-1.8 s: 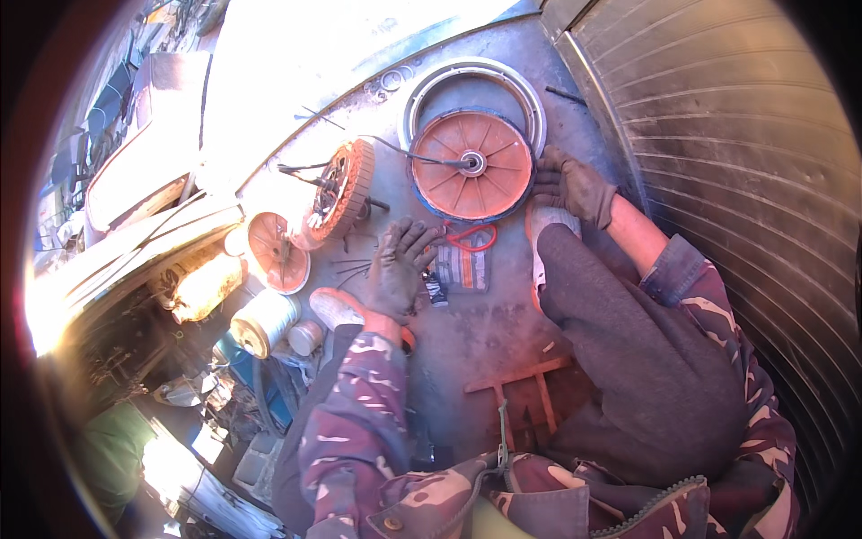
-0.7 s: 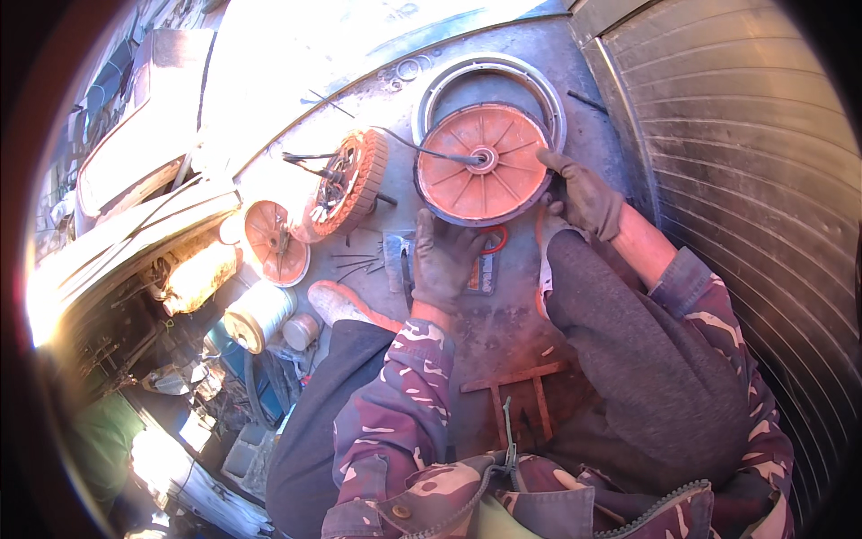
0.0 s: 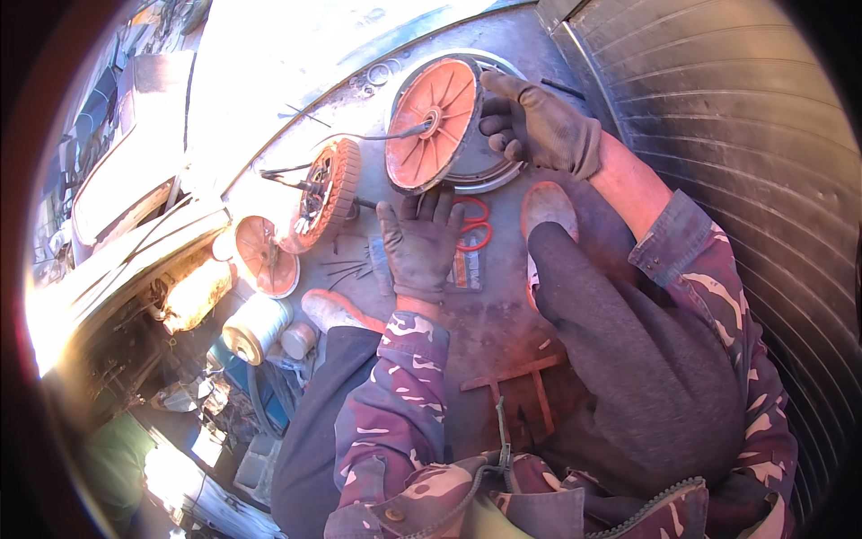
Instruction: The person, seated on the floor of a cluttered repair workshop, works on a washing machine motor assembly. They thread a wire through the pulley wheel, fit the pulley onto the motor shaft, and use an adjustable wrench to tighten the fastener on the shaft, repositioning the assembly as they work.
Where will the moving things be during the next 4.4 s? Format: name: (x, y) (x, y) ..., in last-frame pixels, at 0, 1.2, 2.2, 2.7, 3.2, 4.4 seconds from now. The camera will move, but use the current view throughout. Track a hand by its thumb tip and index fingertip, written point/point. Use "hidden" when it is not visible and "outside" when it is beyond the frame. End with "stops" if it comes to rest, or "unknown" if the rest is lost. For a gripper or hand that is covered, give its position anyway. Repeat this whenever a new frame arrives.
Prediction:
round ribbed motor cover: (434, 124) (437, 133) (450, 159) (423, 54) (332, 62) (354, 71)
silver metal rotor ring: (461, 121) (461, 121) (467, 119) (477, 144) (466, 145) (464, 153)
left hand: (374, 206)/(417, 186) (416, 180)/(427, 164) (432, 209)/(438, 188) (380, 107)/(396, 87) (313, 90)/(320, 81) (350, 105)/(381, 97)
right hand: (484, 76)/(478, 110) (488, 104)/(486, 134) (519, 128)/(537, 122) (524, 155)/(529, 159) (522, 161)/(519, 163) (520, 171)/(514, 182)

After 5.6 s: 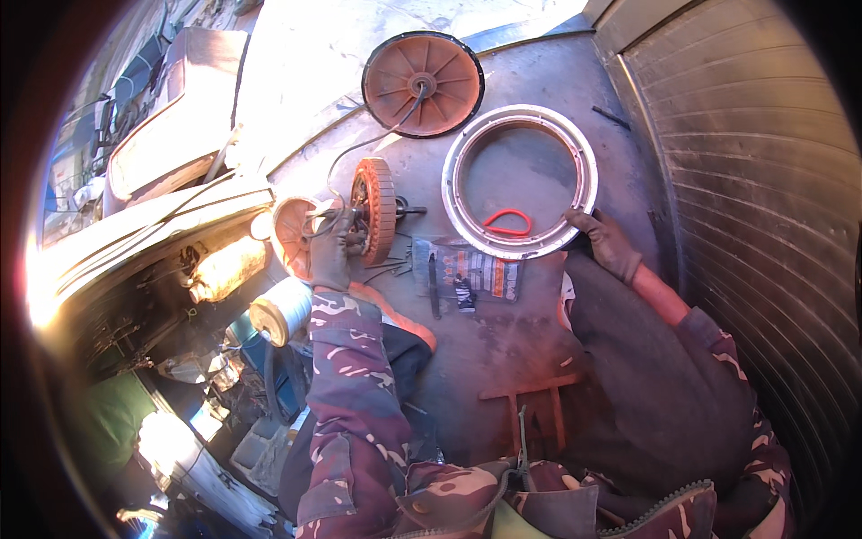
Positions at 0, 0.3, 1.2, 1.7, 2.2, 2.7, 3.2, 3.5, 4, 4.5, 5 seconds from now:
silver metal rotor ring: (520, 182) (530, 191) stops
copper-wound stator with shaft: (370, 212) (371, 209) (364, 227) (402, 271) (406, 300) (424, 273) (435, 247) (433, 246) (430, 243) (437, 229) (478, 201)
left hand: (347, 210)/(353, 211) (348, 199)/(351, 210) (357, 222)/(341, 197) (461, 264)/(451, 237) (464, 281)/(456, 258) (471, 279)/(463, 257) (478, 277)/(471, 256) (480, 274)/(473, 255) (479, 271)/(474, 253) (447, 248)/(444, 232) (415, 196)/(434, 203)
right hand: (569, 214)/(565, 217) (580, 225)/(576, 221) (574, 229)/(571, 219) (573, 233)/(573, 220) (573, 231)/(572, 220) (574, 233)/(573, 222) (577, 232)/(575, 220) (577, 231)/(574, 222) (576, 231)/(574, 218) (575, 230)/(574, 218) (592, 215)/(581, 207)

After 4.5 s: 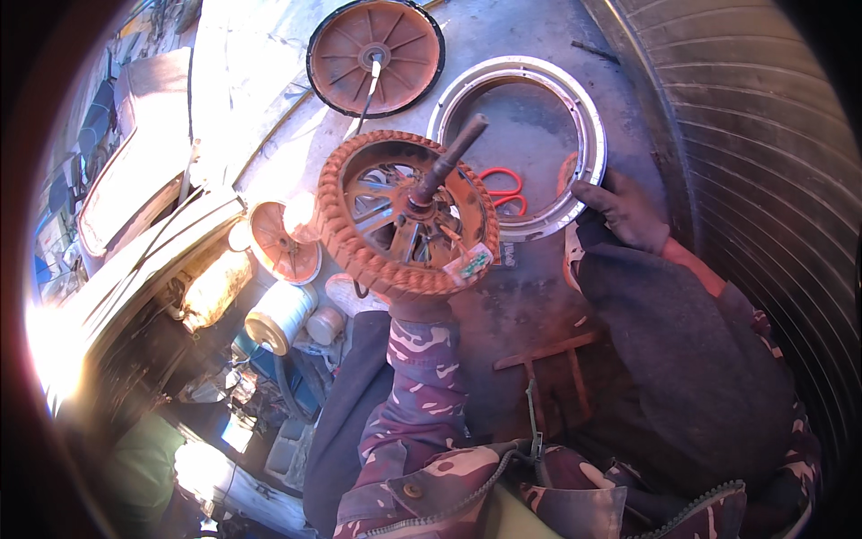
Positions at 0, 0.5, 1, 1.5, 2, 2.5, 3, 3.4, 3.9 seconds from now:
copper-wound stator with shaft: (408, 214) (440, 176) (480, 151) (496, 151) (503, 150) (496, 148) stops
left hand: (430, 226)/(425, 207) (382, 177)/(406, 179) (444, 140)/(438, 161) (471, 134)/(459, 153) (476, 126)/(469, 151) (469, 125)/(466, 150) (485, 132)/(469, 149) (464, 155)/(457, 155) (413, 189)/(419, 191)
right hand: (573, 185)/(569, 171) (591, 166)/(576, 157) (591, 169)/(577, 155) (585, 171)/(578, 158) (585, 173)/(579, 155) (572, 165)/(567, 144) (575, 163)/(567, 140) (576, 161)/(567, 137) (578, 157)/(567, 140)

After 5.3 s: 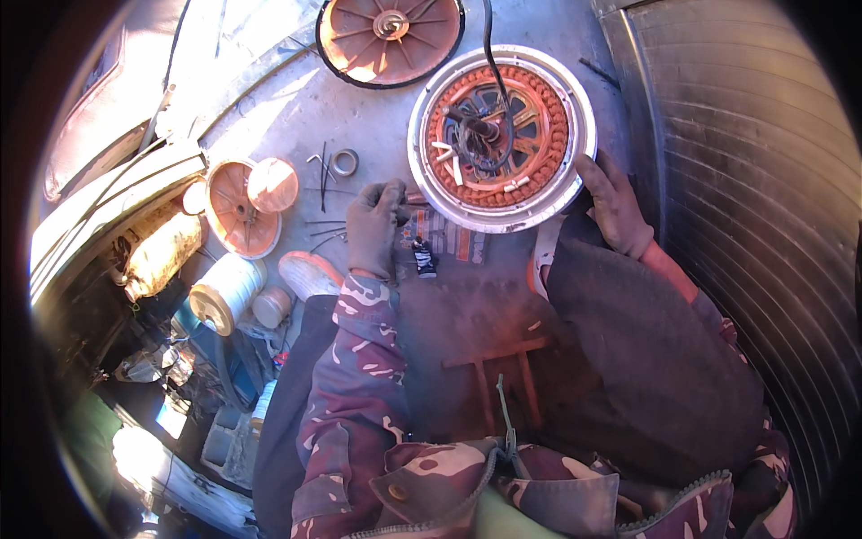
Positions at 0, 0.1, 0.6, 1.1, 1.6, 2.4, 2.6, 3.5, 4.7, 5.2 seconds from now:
round ribbed motor cover: (391, 30) (391, 30) (391, 30) (391, 30) (391, 26) (357, 10) outside (232, 144) (264, 106) (276, 88)
silver metal rotor ring: (501, 139) (502, 140) (504, 135) (504, 136) (503, 132) (505, 135) (505, 158) stops
copper-wound stator with shaft: (496, 136) (495, 137) (498, 133) (496, 134) (495, 130) (498, 131) (502, 166) stops
black motor cable: (492, 65) (492, 65) (492, 65) (492, 65) (492, 65) (492, 65) (492, 65) (391, 74) (361, 123) (360, 77)
left hand: (393, 184)/(401, 186) (395, 184)/(402, 189) (376, 165)/(386, 167) (332, 101)/(334, 98) (338, 62)/(341, 53) (305, 34)/(303, 33) (250, 45)/(242, 51) (194, 151)/(206, 144) (228, 128)/(222, 163) (223, 116)/(228, 117)
right hand: (585, 157)/(567, 143) (584, 156)/(569, 143) (585, 158)/(568, 149) (587, 154)/(568, 147) (590, 152)/(571, 144) (586, 151)/(571, 139) (599, 120)/(601, 101) (397, 83)/(412, 52) (394, 130)/(412, 132) (347, 81)/(384, 74)

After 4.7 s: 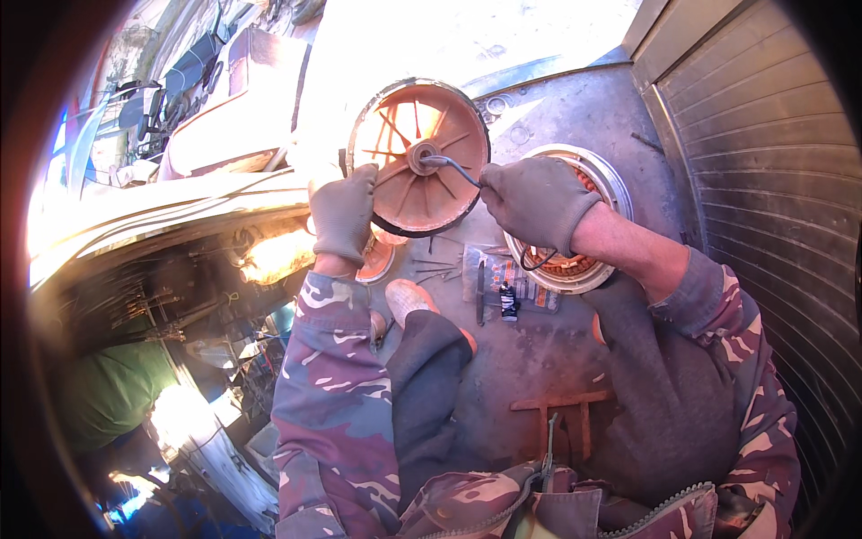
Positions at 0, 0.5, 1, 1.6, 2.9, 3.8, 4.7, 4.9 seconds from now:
round ribbed motor cover: (420, 158) (444, 150) (460, 144) (460, 153) (457, 167) (541, 181) (501, 178) (500, 168)
black motor cable: (471, 181) (472, 151) (479, 141) (490, 155) (475, 177) (486, 124) (444, 159) (437, 157)
left hand: (376, 168)/(365, 192) (385, 158)/(384, 160) (413, 154)/(408, 149) (415, 160)/(409, 155) (412, 171)/(406, 161) (481, 176)/(452, 148) (445, 140)/(459, 140) (415, 134)/(435, 139)
right hand: (492, 188)/(503, 192) (463, 153)/(486, 150) (469, 143)/(491, 135) (504, 159)/(500, 149) (490, 183)/(485, 172) (528, 191)/(516, 162) (530, 195)/(513, 167) (525, 208)/(512, 178)

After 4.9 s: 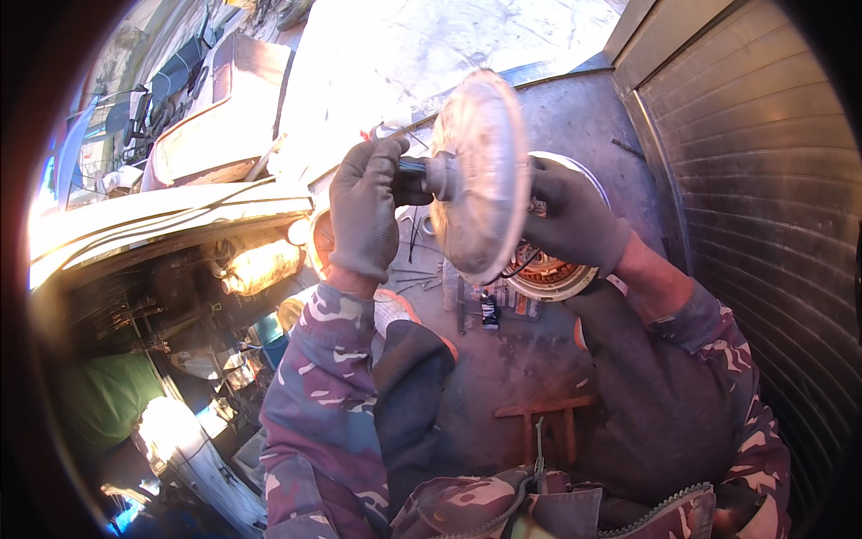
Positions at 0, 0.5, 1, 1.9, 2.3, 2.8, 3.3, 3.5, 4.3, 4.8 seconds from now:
round ribbed motor cover: (478, 178) (514, 205) (457, 197) (439, 193) (434, 198) (416, 200) (420, 204) (424, 211) (450, 227) (434, 218)
black motor cable: (415, 167) (437, 172) (482, 204) (505, 189) (470, 203) (471, 220) (463, 226) (460, 233) (381, 200) (476, 211)
left hand: (393, 145)/(413, 150) (406, 157)/(440, 151) (431, 220)/(456, 184) (427, 213)/(443, 182) (423, 218)/(433, 189) (407, 221)/(411, 185) (394, 211)/(415, 183) (394, 212)/(416, 186) (446, 251)/(446, 214) (415, 212)/(433, 197)
right hand: (503, 218)/(491, 187) (511, 205)/(502, 180) (494, 210)/(487, 188) (516, 210)/(506, 207) (474, 224)/(477, 220) (498, 236)/(492, 227) (485, 235)/(492, 231) (481, 244)/(497, 239) (464, 235)/(491, 239) (496, 208)/(494, 222)

